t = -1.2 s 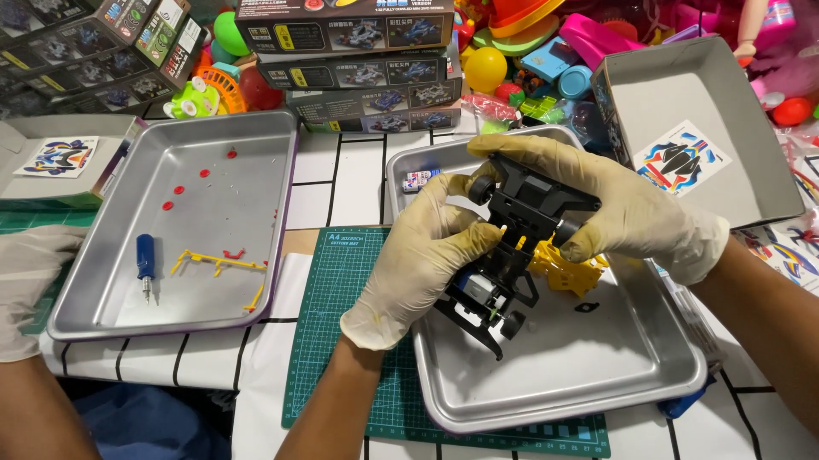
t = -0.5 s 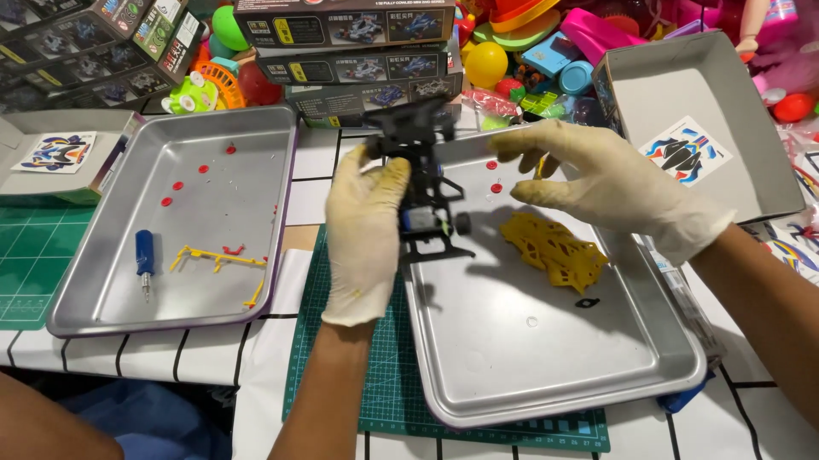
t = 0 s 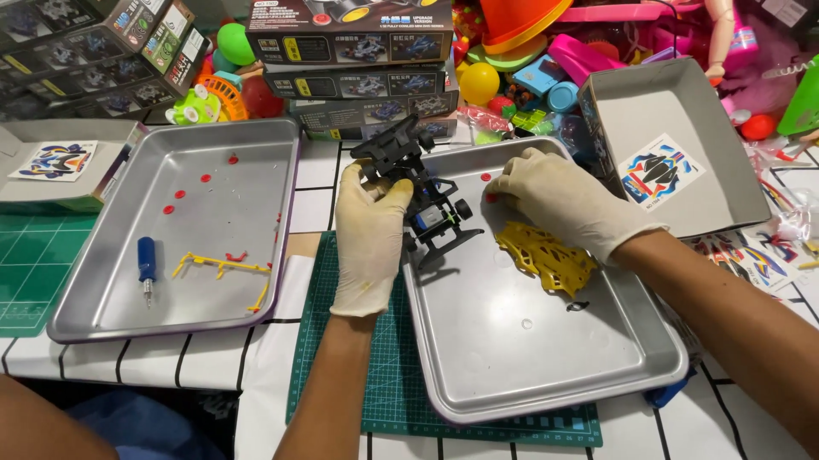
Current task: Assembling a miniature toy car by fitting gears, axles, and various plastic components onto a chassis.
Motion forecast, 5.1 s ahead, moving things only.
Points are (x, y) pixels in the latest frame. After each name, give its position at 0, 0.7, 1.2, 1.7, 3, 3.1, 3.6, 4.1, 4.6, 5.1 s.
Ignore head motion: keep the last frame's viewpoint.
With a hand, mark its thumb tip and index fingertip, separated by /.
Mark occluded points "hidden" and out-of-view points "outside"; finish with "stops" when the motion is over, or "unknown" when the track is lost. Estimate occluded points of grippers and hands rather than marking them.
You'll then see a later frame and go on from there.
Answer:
black toy car chassis: (417, 189) (425, 199) (434, 206) (441, 214) (454, 221) (454, 221) (453, 222) (434, 206) (440, 212) (440, 212)
left hand: (420, 183)/(390, 153) (423, 188)/(409, 163) (433, 189)/(423, 163) (435, 195)/(429, 163) (444, 207)/(443, 171) (442, 205)/(439, 173) (448, 199)/(445, 173) (422, 188)/(415, 166) (427, 188)/(421, 172) (427, 186)/(421, 172)
right hand: (506, 201)/(495, 195) (495, 205)/(491, 200) (505, 203)/(497, 194) (523, 186)/(521, 180) (540, 185)/(534, 170) (544, 182)/(542, 167) (528, 187)/(519, 182) (499, 195)/(493, 187) (504, 199)/(507, 187) (513, 186)/(510, 183)

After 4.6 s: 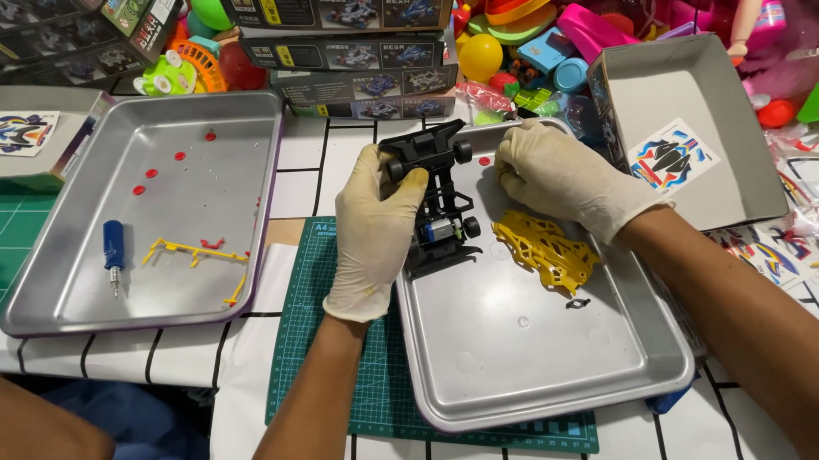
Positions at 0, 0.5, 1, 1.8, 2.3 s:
black toy car chassis: (435, 198) (435, 198) (419, 170) (431, 133) (420, 130)
left hand: (421, 171)/(414, 153) (421, 169)/(415, 153) (394, 162)/(369, 141) (470, 175)/(450, 147) (435, 171)/(402, 141)
right hand: (504, 183)/(507, 170) (514, 169)/(511, 166) (470, 195)/(462, 158) (488, 161)/(469, 150) (529, 154)/(520, 146)

